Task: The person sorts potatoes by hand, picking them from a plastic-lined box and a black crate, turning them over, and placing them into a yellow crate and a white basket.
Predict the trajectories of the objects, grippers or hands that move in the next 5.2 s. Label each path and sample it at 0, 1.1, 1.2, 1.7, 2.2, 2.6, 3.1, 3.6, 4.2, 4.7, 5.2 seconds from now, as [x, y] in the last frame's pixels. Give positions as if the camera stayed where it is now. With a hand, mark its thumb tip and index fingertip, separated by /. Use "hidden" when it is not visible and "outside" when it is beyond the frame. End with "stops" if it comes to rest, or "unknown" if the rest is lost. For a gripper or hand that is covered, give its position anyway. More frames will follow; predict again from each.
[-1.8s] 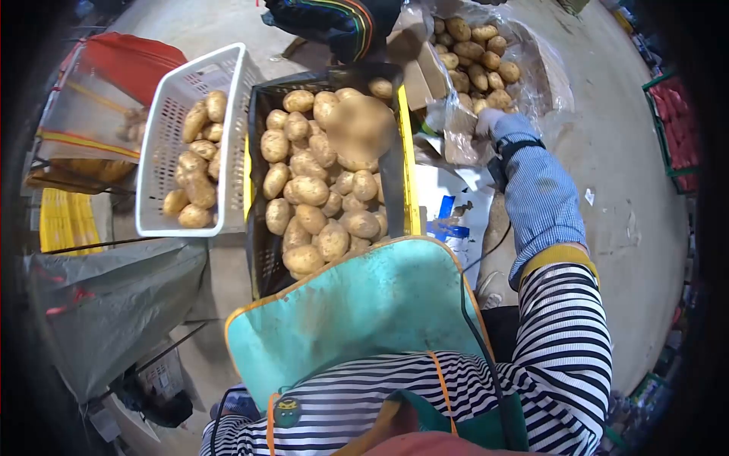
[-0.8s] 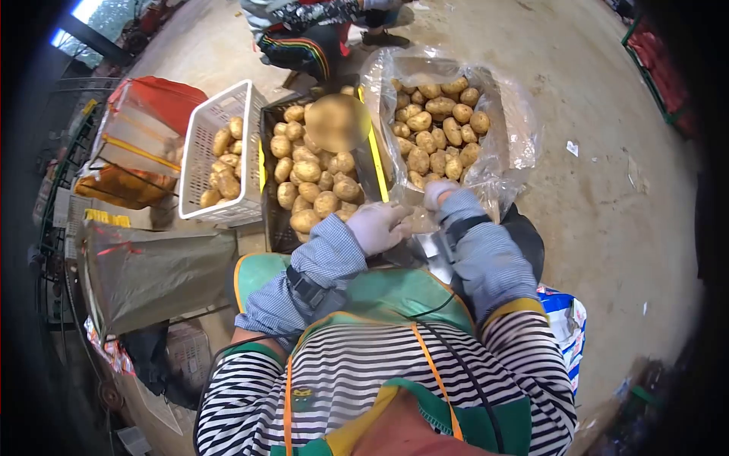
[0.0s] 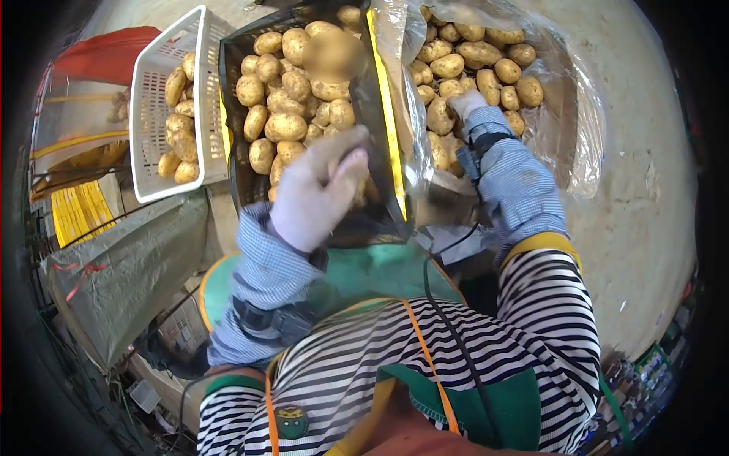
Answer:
round speckled potato: hidden [444, 113] [448, 111] [467, 175] [397, 172] hidden hidden hidden hidden hidden hidden
large plump potato: hidden hidden hidden hidden hidden hidden hidden [438, 127] [445, 137] [477, 198] [474, 185]
left hand: [362, 158]/[358, 135] [362, 117]/[370, 107] [356, 112]/[366, 101] [463, 187]/[455, 118] [404, 207]/[395, 118] unknown
right hand: [443, 117]/[454, 107] [429, 123]/[451, 101] [436, 101]/[454, 88] [502, 176]/[471, 139] [475, 165]/[413, 168] [411, 155]/[401, 155] [498, 114]/[492, 104] [433, 139]/[434, 128] [435, 127]/[437, 120] [539, 191]/[498, 138] [500, 167]/[484, 130]

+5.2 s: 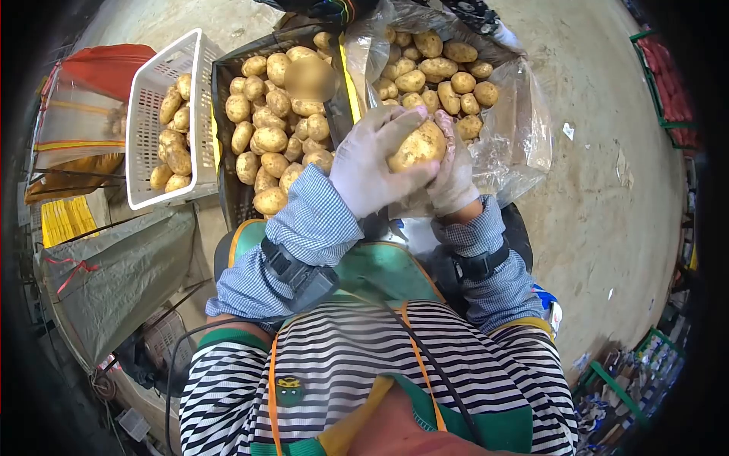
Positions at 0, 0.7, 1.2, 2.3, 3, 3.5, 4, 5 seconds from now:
large plump potato: [417, 147] [415, 159] [435, 153] [345, 184] [341, 169] hidden hidden hidden
left hand: [425, 166]/[417, 116] [386, 105]/[392, 105] [433, 143]/[435, 115] [352, 204]/[334, 176] [313, 153]/[310, 149] [317, 242]/[306, 231] [396, 256]/[372, 234] [321, 135]/[319, 132]
right hand: [438, 134]/[425, 112] [448, 151]/[436, 116] [473, 124]/[463, 107] [373, 198]/[376, 182] [369, 202]/[370, 187] [338, 238]/[339, 229] [349, 241]/[345, 232] [351, 266]/[348, 247]

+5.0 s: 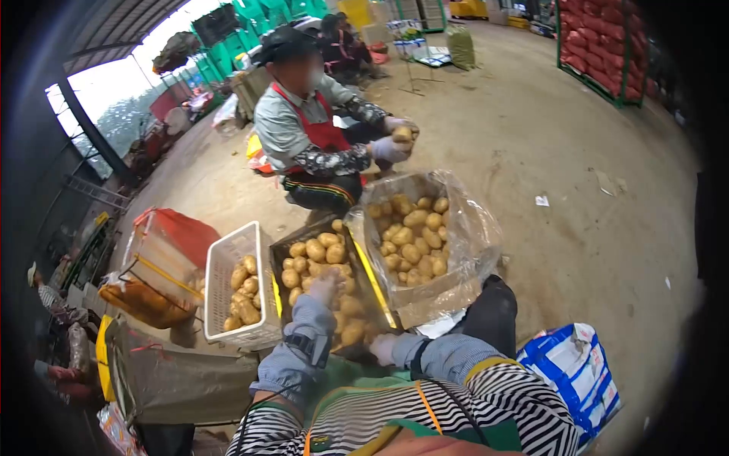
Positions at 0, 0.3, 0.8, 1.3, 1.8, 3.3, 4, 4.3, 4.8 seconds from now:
oval yellow potato: hidden hidden [407, 250] [398, 243] [359, 254] [374, 259] [309, 291] [335, 333] [356, 342]
left hand: [336, 269]/[337, 271] [323, 265]/[331, 265] [311, 251]/[321, 252] [319, 245]/[325, 247] [361, 251]/[354, 243] [380, 275]/[364, 240] [306, 309]/[308, 297] [335, 338]/[330, 330] [348, 337]/[341, 333]
right hand: [380, 363]/[376, 351] [388, 322]/[386, 312] [407, 254]/[413, 247] [397, 230]/[394, 241] [378, 240]/[358, 252] [380, 241]/[378, 241] [403, 242]/[397, 250] [384, 252]/[378, 256] [386, 255]/[380, 261]

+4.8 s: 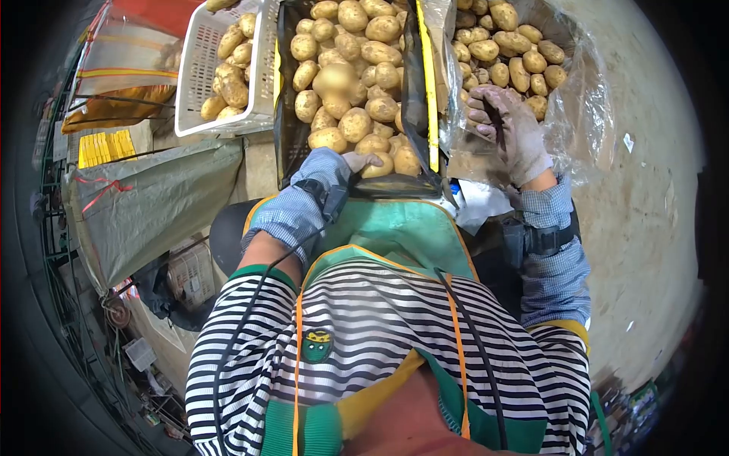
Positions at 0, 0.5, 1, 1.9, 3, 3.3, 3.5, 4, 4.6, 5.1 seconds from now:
smooth oval potato: hidden hidden hidden hidden [481, 56] [462, 86] [463, 88] [366, 99] [350, 128] hidden
left hand: [367, 156]/[357, 141] [366, 169]/[343, 154] [366, 151]/[343, 165] [405, 92]/[397, 82] [384, 53]/[391, 52] [447, 92]/[453, 72] [450, 93]/[459, 75] [356, 124]/[371, 91] [368, 157]/[345, 146] [386, 62]/[383, 60]
right hand: [494, 90]/[475, 89] [507, 92]/[485, 90] [494, 92]/[479, 90] [523, 79]/[526, 71] [491, 61]/[485, 42] [490, 91]/[477, 64] [500, 91]/[486, 71] [488, 89]/[479, 81] [533, 74]/[526, 69] [485, 122]/[486, 118]

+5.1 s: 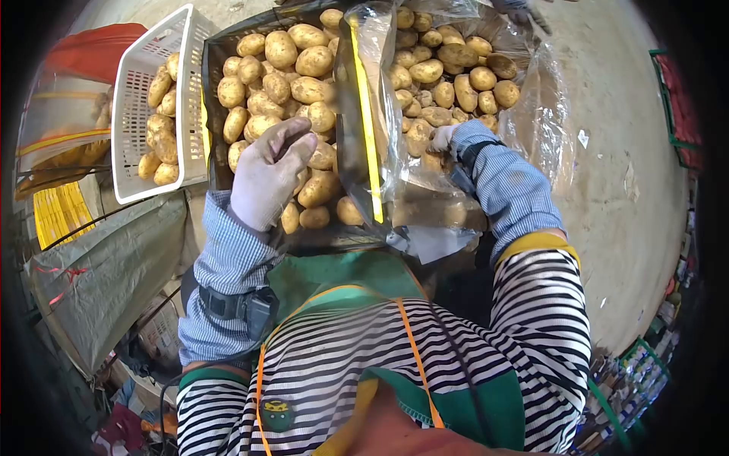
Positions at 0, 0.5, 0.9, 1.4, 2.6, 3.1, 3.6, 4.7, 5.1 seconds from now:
long slim potato: [434, 154] [427, 123] [449, 171] [519, 182] [248, 224] [282, 228] hidden hidden hidden
large oblong potato: hidden hidden hidden hidden hidden hidden [436, 110] [418, 247] [410, 240]
left hand: [310, 139]/[309, 128] [294, 127]/[295, 112] [448, 206]/[443, 140] [535, 217]/[548, 178] [263, 234]/[252, 221] [280, 194]/[266, 190] [336, 162]/[334, 144] [405, 265]/[409, 157] [393, 257]/[399, 162]
right hand: [430, 156]/[431, 149] [436, 127]/[433, 104] [478, 216]/[477, 143] [534, 155]/[505, 132] [487, 130]/[462, 121] [514, 121]/[494, 114] [417, 110]/[423, 106] [452, 232]/[481, 155] [452, 225]/[475, 145]

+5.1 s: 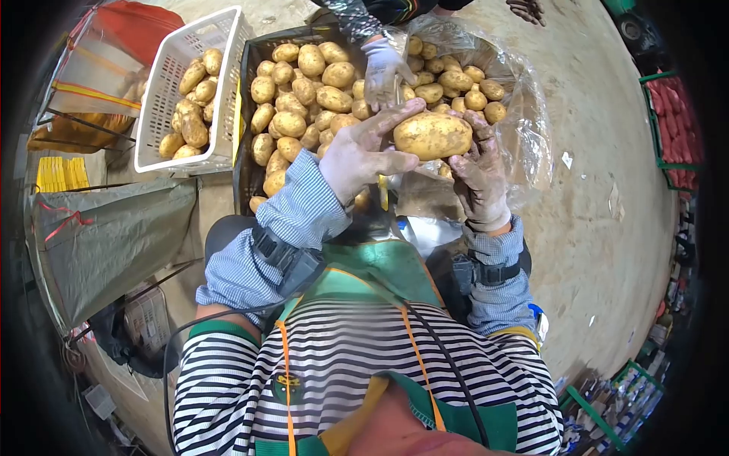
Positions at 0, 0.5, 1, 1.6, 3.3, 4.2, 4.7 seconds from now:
large oblong potato: [433, 136] [381, 171] [261, 147] [272, 150] stops
large dirt-patched potato: hidden hidden hidden [418, 132] [450, 130] [450, 135] [459, 149]
left hand: [418, 166]/[420, 111] [381, 175]/[379, 163] [275, 146]/[262, 148] [362, 110]/[368, 107] [451, 136]/[430, 90] [460, 119]/[443, 87] [468, 121]/[467, 103]
right hand: [454, 161]/[467, 112] [408, 167]/[405, 151] [421, 150]/[420, 140] [464, 114]/[458, 117] [462, 154]/[469, 123] [468, 151]/[450, 138] [441, 168]/[438, 141]

